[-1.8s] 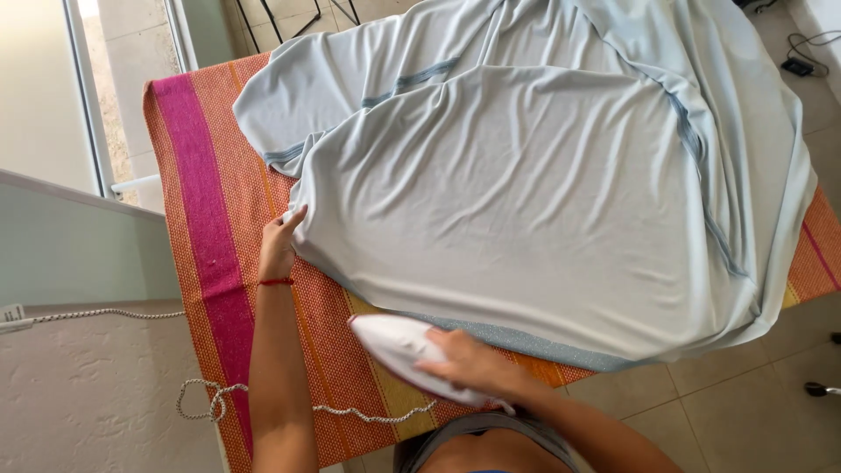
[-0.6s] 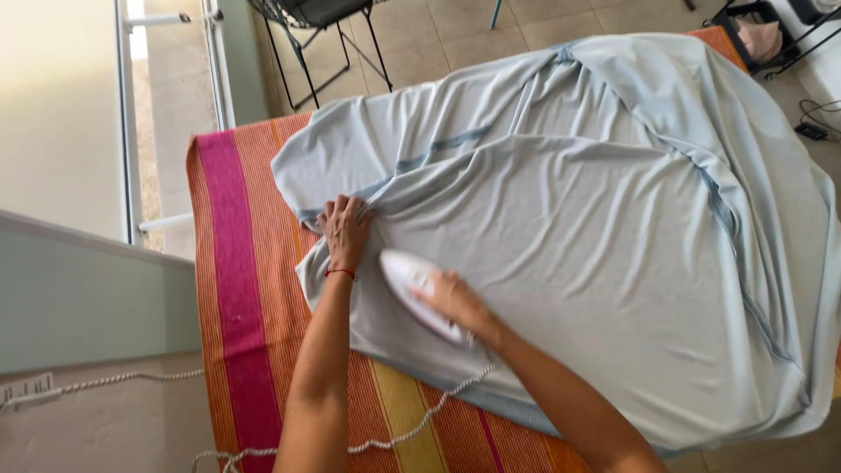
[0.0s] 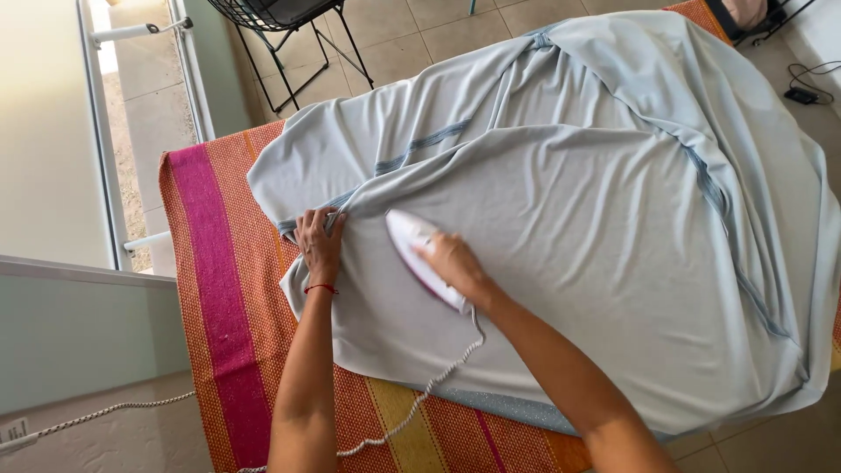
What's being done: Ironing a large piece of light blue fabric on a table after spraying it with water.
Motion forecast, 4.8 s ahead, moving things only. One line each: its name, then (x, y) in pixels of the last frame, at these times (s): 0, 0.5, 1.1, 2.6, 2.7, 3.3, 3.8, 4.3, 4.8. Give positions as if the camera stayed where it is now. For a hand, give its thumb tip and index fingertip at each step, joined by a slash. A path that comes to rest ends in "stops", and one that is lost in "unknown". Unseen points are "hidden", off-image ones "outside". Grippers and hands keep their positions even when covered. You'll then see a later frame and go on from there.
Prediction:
white and magenta corded iron: (427, 259) (467, 261) (477, 324) (498, 335) (510, 315) (554, 305) (553, 341) (556, 353) (585, 350)
left hand: (346, 215)/(335, 211) (393, 253)/(399, 229) (395, 251)/(389, 225) (394, 253)/(390, 228) (395, 256)/(390, 231) (492, 284)/(481, 259) (480, 283)/(475, 256) (481, 283)/(477, 257) outside/(481, 467)
right hand: (407, 246)/(427, 249) (455, 251)/(470, 261) (464, 330)/(483, 326) (487, 337)/(506, 331) (505, 312)/(523, 312) (549, 300)/(563, 302) (549, 344)/(561, 345) (550, 357)/(565, 355) (582, 346)/(595, 351)

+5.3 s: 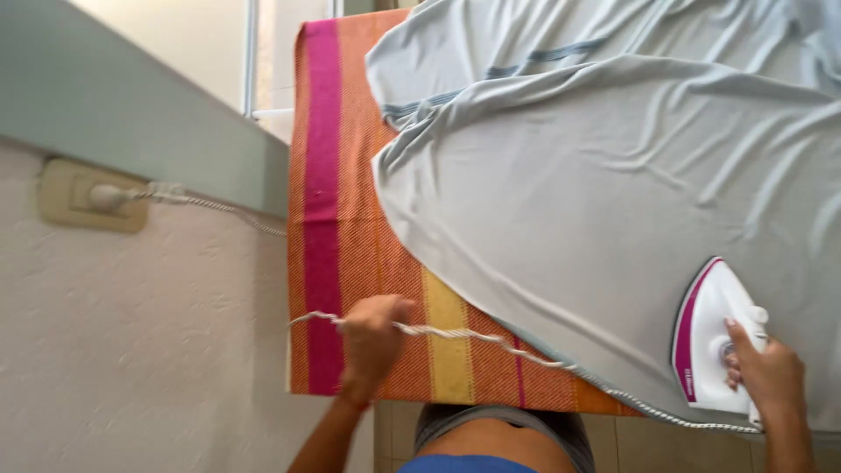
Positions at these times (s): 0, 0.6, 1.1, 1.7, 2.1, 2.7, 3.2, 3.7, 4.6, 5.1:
white and magenta corded iron: (716, 342) (692, 344) (689, 328) (802, 317) (725, 277) (696, 237) (639, 251) (643, 202) (624, 167) (594, 195)
left hand: (401, 301)/(409, 314) (540, 386)/(555, 363) (690, 250)/(701, 213) (633, 214)/(635, 183) (556, 179)/(546, 152) (554, 178)/(547, 149) (552, 178)/(545, 150) (533, 157)/(530, 126) (525, 144)/(521, 117) (525, 146)/(519, 119)
right hand: (727, 321)/(728, 358) (699, 323)/(711, 353) (690, 326)/(700, 337) (806, 305)/(808, 328) (725, 270)/(735, 283) (690, 229)/(699, 232) (632, 249)/(645, 254) (635, 191)/(650, 199) (612, 161)/(630, 172) (585, 190)/(602, 198)

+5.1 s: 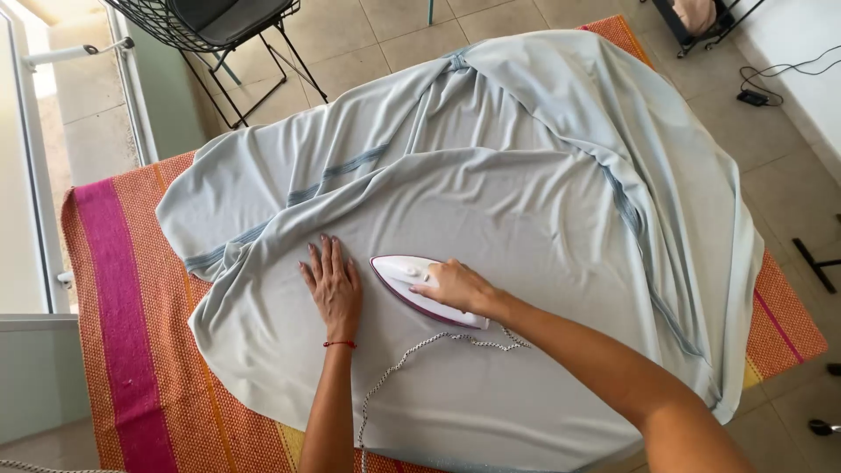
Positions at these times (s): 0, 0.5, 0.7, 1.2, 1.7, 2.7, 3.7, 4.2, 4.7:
white and magenta corded iron: (426, 289) (426, 257) (414, 256) (383, 272) (397, 277) (469, 270) (510, 272) (525, 295) (531, 280)
large light blue fabric: (480, 256) (480, 256) (485, 255) (486, 252) (488, 246) (473, 240) stops
left hand: (349, 262)/(334, 239) (322, 239)/(303, 215) (323, 220)/(305, 209) (308, 214)/(297, 210) (307, 213)/(298, 210) (402, 226)/(409, 212) stops
right hand: (415, 289)/(436, 287) (415, 252)/(435, 252) (402, 256)/(420, 258) (367, 272)/(390, 264) (384, 280)/(406, 271) (457, 267)/(474, 262) (503, 266)/(517, 277) (516, 298)/(530, 300) (526, 273)/(540, 282)

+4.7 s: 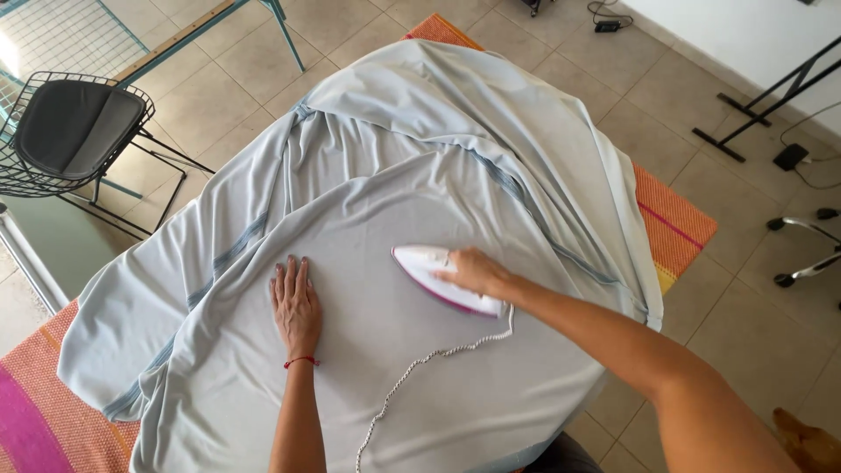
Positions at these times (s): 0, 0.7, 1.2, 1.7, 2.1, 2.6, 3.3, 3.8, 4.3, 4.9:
white and magenta corded iron: (444, 279) (433, 333) (466, 323) (483, 328) (515, 308) (512, 300) (551, 274) (550, 270) (556, 237) (556, 258)
large light blue fabric: (381, 276) (381, 276) (381, 276) (381, 276) (381, 276) (402, 234) (392, 239) (398, 232) (392, 242) (394, 239)
left hand: (308, 283)/(306, 261) (307, 283)/(304, 262) (306, 284)/(304, 262) (303, 284)/(302, 261) (563, 237)/(590, 205) (630, 222)/(639, 222) (515, 210)/(527, 199) (492, 171)/(500, 165) (438, 160)/(427, 114) (435, 162)/(431, 126)
right hand: (435, 275)/(454, 277) (416, 338)/(435, 329) (450, 323)/(470, 318) (463, 336)/(486, 328) (484, 301)/(507, 301) (523, 322)/(525, 331) (542, 274)/(557, 285) (544, 270)/(557, 280) (551, 226)/(562, 245) (554, 252)/(566, 257)

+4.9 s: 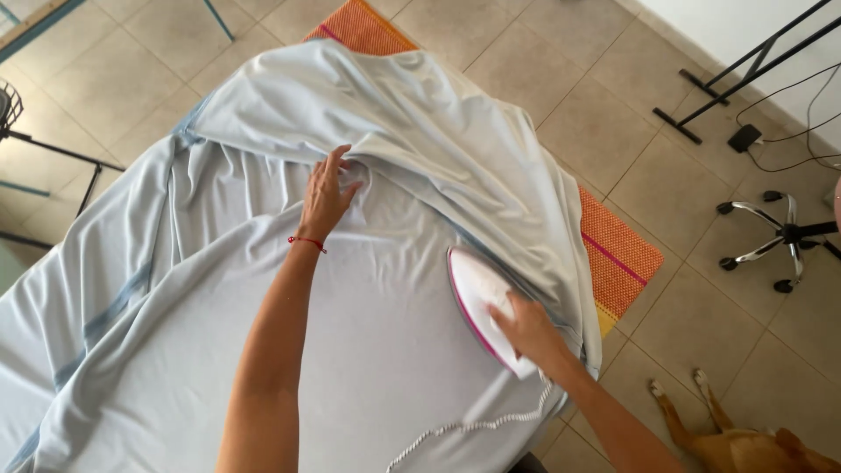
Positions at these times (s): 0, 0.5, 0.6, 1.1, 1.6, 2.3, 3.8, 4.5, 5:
white and magenta corded iron: (490, 311) (485, 300) (461, 324) (523, 296) (366, 407) (300, 335) (346, 298) (373, 284) (384, 272)
large light blue fabric: (322, 269) (324, 274) (319, 272) outside stops
left hand: (359, 188)/(350, 148) (362, 180)/(352, 180) (363, 180)/(351, 179) (340, 264)/(336, 246) (226, 446)/(197, 430) outside outside outside outside
right hand: (486, 309)/(503, 307) (476, 300)/(490, 311) (455, 325)/(473, 334) (516, 291)/(531, 304) (353, 419)/(383, 406) (285, 325)/(303, 327) (333, 283)/(358, 300) (361, 267)/(385, 287) (370, 253)/(390, 265)

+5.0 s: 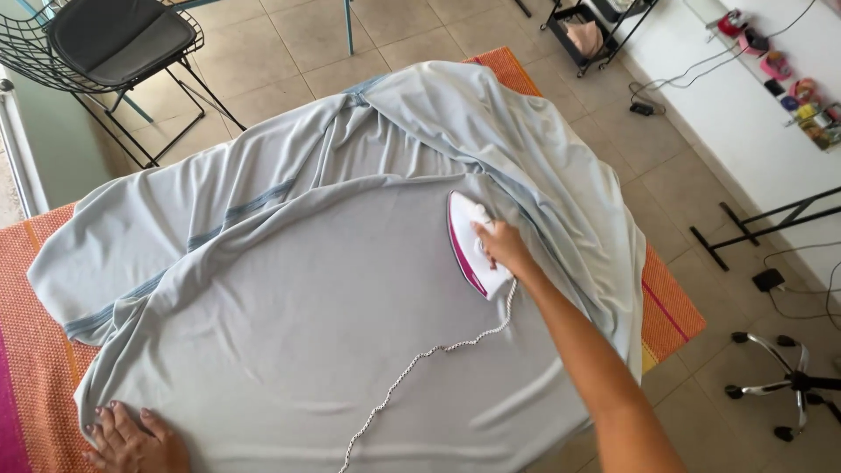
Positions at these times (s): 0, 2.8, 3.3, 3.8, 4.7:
white and magenta corded iron: (477, 244) (385, 256) (395, 254) (500, 251) outside
right hand: (473, 224)/(483, 241) (374, 241)/(384, 252) (386, 236)/(392, 248) (501, 222)/(502, 253) outside

